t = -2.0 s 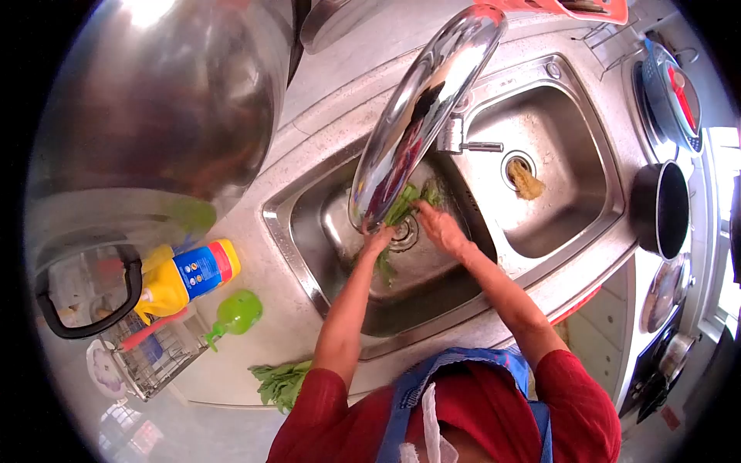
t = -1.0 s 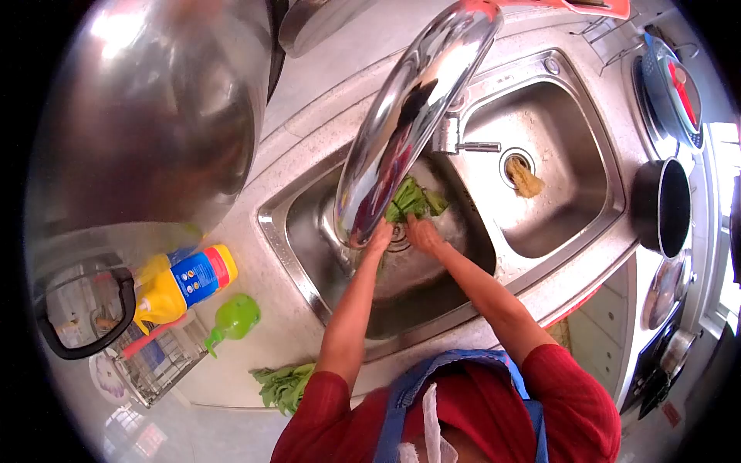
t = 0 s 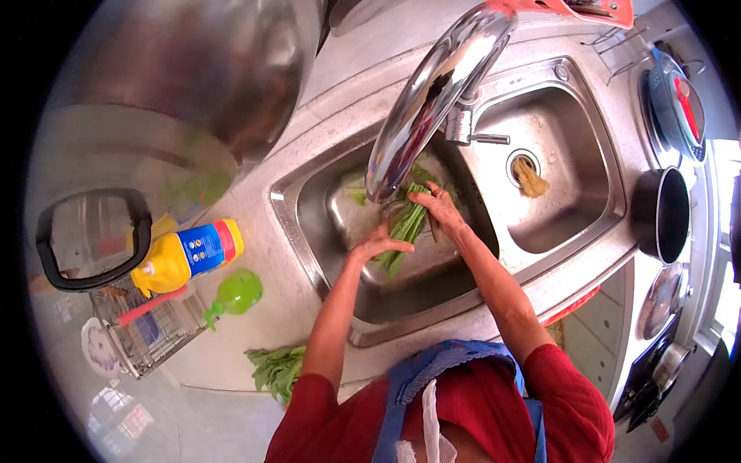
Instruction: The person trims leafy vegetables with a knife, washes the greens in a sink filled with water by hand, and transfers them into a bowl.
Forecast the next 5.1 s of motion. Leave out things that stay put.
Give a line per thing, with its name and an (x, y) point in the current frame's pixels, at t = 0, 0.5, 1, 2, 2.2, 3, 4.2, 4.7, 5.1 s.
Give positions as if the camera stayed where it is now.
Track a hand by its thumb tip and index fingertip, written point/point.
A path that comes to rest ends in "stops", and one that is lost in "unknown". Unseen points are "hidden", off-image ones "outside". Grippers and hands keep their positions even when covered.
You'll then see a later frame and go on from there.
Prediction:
bunch of cut leafy greens: (406, 220) (416, 198) (418, 200) (416, 197) (413, 187) (424, 192) (407, 206) stops
head of long-leaf lettuce: (279, 370) (279, 370) (279, 370) (279, 370) (279, 370) (279, 370) (279, 370) (281, 374) (322, 430)
knife with wooden handle: (433, 220) hidden hidden hidden (439, 194) hidden (442, 276) (444, 307) (480, 350)
left hand: (412, 249)/(401, 207) (409, 212)/(401, 217) (414, 211)/(405, 217) (406, 202)/(402, 207) (421, 211)/(417, 198) (408, 207)/(400, 208) (344, 374)/(313, 352) (311, 363)/(283, 345) (315, 450)/(291, 413)
right hand: (413, 196)/(412, 187) (440, 183)/(441, 174) (430, 211)/(430, 203) (433, 217)/(437, 215) (417, 199)/(433, 188) (430, 212)/(431, 206) (444, 284)/(450, 283) (442, 310)/(440, 307) (479, 350)/(464, 331)

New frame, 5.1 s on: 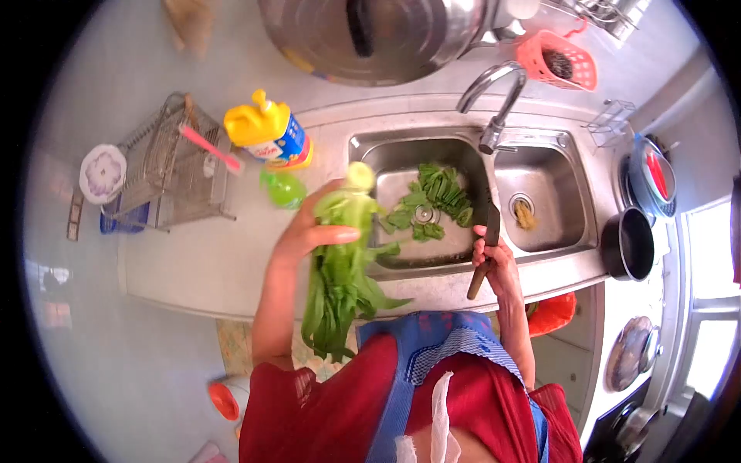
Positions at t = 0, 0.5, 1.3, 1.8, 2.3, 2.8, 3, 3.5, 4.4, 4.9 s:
head of long-leaf lettuce: (343, 260) (463, 277) (522, 329) (520, 342) (551, 336) (570, 322) (568, 327) (562, 328) (598, 306) (576, 283)
knife with wooden handle: (486, 248) (526, 284) (568, 325) (554, 352) (584, 338) (609, 321) (612, 316) (611, 320) (617, 299) (595, 272)
left hand: (352, 236)/(359, 190) (504, 280)/(513, 257) (558, 332)/(561, 325) (559, 346)/(557, 342) (584, 341)/(582, 314) (594, 325)/(608, 274) (589, 333)/(606, 282) (594, 321)/(596, 295) (618, 284)/(623, 257) (600, 259)/(603, 221)
right hand: (486, 245)/(477, 228) (525, 288)/(539, 259) (571, 328)/(567, 312) (562, 336)/(553, 331) (583, 336)/(582, 326) (607, 318)/(607, 307) (601, 317)/(611, 307) (611, 319)/(613, 306) (618, 298)/(617, 284) (584, 273)/(592, 256)

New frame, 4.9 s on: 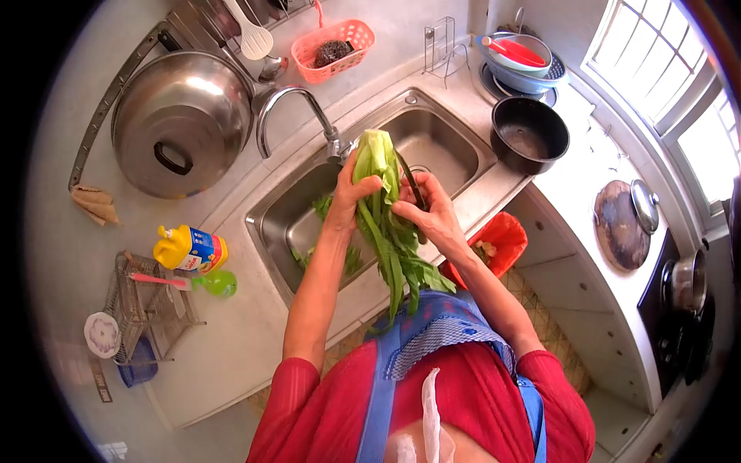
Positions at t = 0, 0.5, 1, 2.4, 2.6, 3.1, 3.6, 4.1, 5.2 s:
head of long-leaf lettuce: (388, 220) (361, 161) (425, 204) (414, 245) (434, 260) (454, 269) (441, 255) (427, 251) (419, 276)
knife with wooden handle: (416, 194) (432, 224) hidden (495, 275) (483, 291) (503, 276) (530, 263) (505, 250) (506, 227)
left hand: (382, 184)/(383, 148) (352, 146)/(307, 120) (448, 269)/(412, 239) (438, 248)/(445, 244) (452, 263)/(454, 255) (469, 273)/(470, 265) (466, 257)/(465, 257) (444, 235)/(447, 238) (445, 262)/(441, 263)
right hand: (396, 205)/(404, 183) (431, 209)/(426, 212) (459, 179)/(422, 175) (488, 249)/(473, 248) (475, 274)/(463, 266) (506, 267)/(497, 265) (521, 259)/(516, 243) (506, 258)/(507, 243) (507, 236)/(501, 216)

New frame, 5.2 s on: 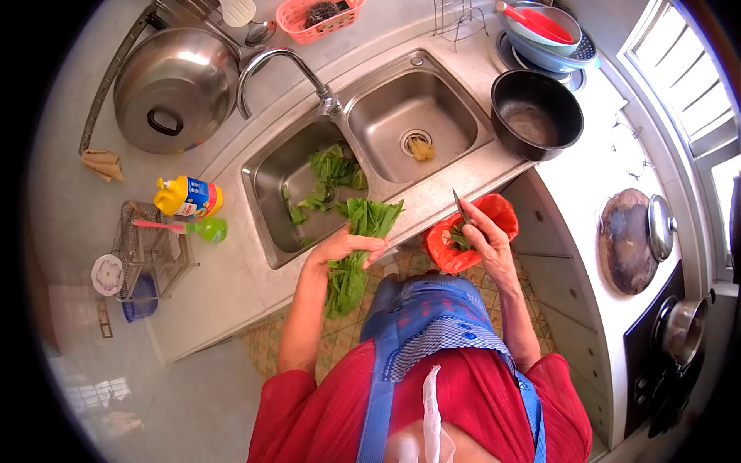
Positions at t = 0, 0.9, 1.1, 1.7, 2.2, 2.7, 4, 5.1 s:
head of long-leaf lettuce: (355, 252) (406, 247) (365, 241) (306, 248) (298, 248) (290, 247) (254, 192) (244, 192)
knife with wooden handle: (467, 218) (485, 221) (510, 234) (481, 243) (489, 245) (480, 239) (293, 230) (274, 205)
left hand: (384, 243)/(384, 243) (428, 249)/(431, 250) (381, 242)/(386, 242) (306, 234)/(311, 228) unknown
right hand: (465, 228)/(464, 204) (486, 232)/(487, 210) (508, 239)/(518, 215) (478, 246)/(480, 233) (471, 240)/(478, 219) (475, 240)/(474, 231) (282, 195)/(283, 198) (254, 190)/(268, 190)

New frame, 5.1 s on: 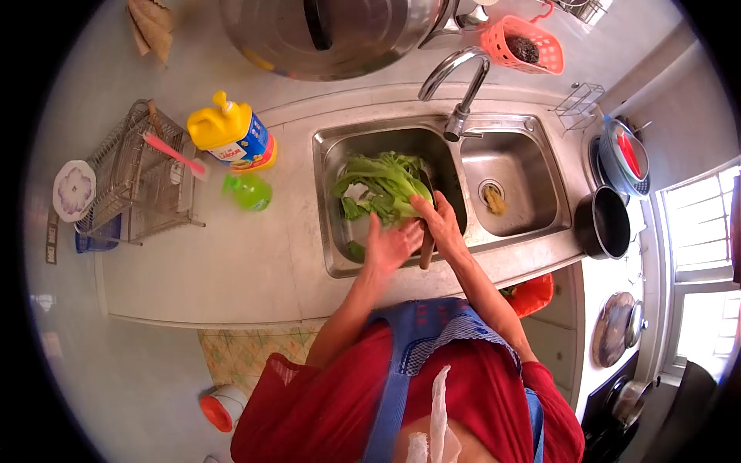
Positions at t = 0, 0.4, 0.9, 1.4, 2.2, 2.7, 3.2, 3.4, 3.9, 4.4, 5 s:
head of long-leaf lettuce: (384, 188) (392, 194) (395, 186) (401, 185) (402, 186) (397, 184) (383, 187) (396, 189) (385, 169) (384, 175) (390, 174)
knife with wooden handle: (430, 226) (430, 233) (422, 227) (414, 230) hidden hidden hidden hidden (447, 214) (431, 221) (423, 218)
left hand: (368, 215)/(416, 214) (379, 185)/(394, 186) (375, 169)/(406, 176) (382, 173)/(404, 174) (386, 187)/(410, 186) (380, 186)/(410, 185) (370, 195)/(396, 187) (374, 190)/(405, 184) (373, 178)/(396, 167) (377, 180)/(404, 178) (378, 164)/(403, 172)
right hand: (416, 197)/(416, 200) (426, 226)/(421, 211) (426, 241)/(421, 222) (417, 241)/(413, 223) (412, 238)/(411, 217) (414, 242)/(415, 229) (411, 247)/(409, 225) (416, 230)/(416, 219) (420, 223)/(432, 200) (419, 236)/(406, 214) (428, 237)/(423, 225)

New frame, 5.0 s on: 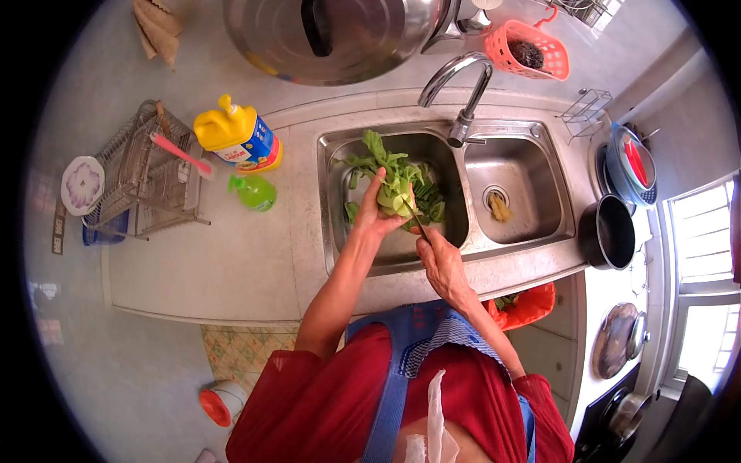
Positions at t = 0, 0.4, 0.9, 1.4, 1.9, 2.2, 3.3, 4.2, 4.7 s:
head of long-leaf lettuce: (389, 179) (391, 178) (402, 186) (397, 184) (402, 187) (380, 176) (390, 177) (411, 211) (412, 194)
knife with wooden handle: (419, 225) (417, 230) hidden hidden hidden (432, 249) (523, 310) (491, 233) (463, 180)
left hand: (377, 169)/(403, 178) (387, 175)/(405, 179) (394, 185)/(412, 184) (390, 190)/(411, 188) (381, 195)/(411, 193) (371, 190)/(397, 181) (382, 190)/(404, 189) (402, 201)/(420, 201) (410, 249)/(407, 220)
right hand: (423, 243)/(419, 231) (420, 240)/(419, 233) (415, 243)/(420, 237) (411, 241)/(415, 229) (410, 239)/(414, 224) (439, 256)/(438, 244) (523, 312)/(526, 306) (406, 238)/(420, 194) (439, 172)/(438, 169)

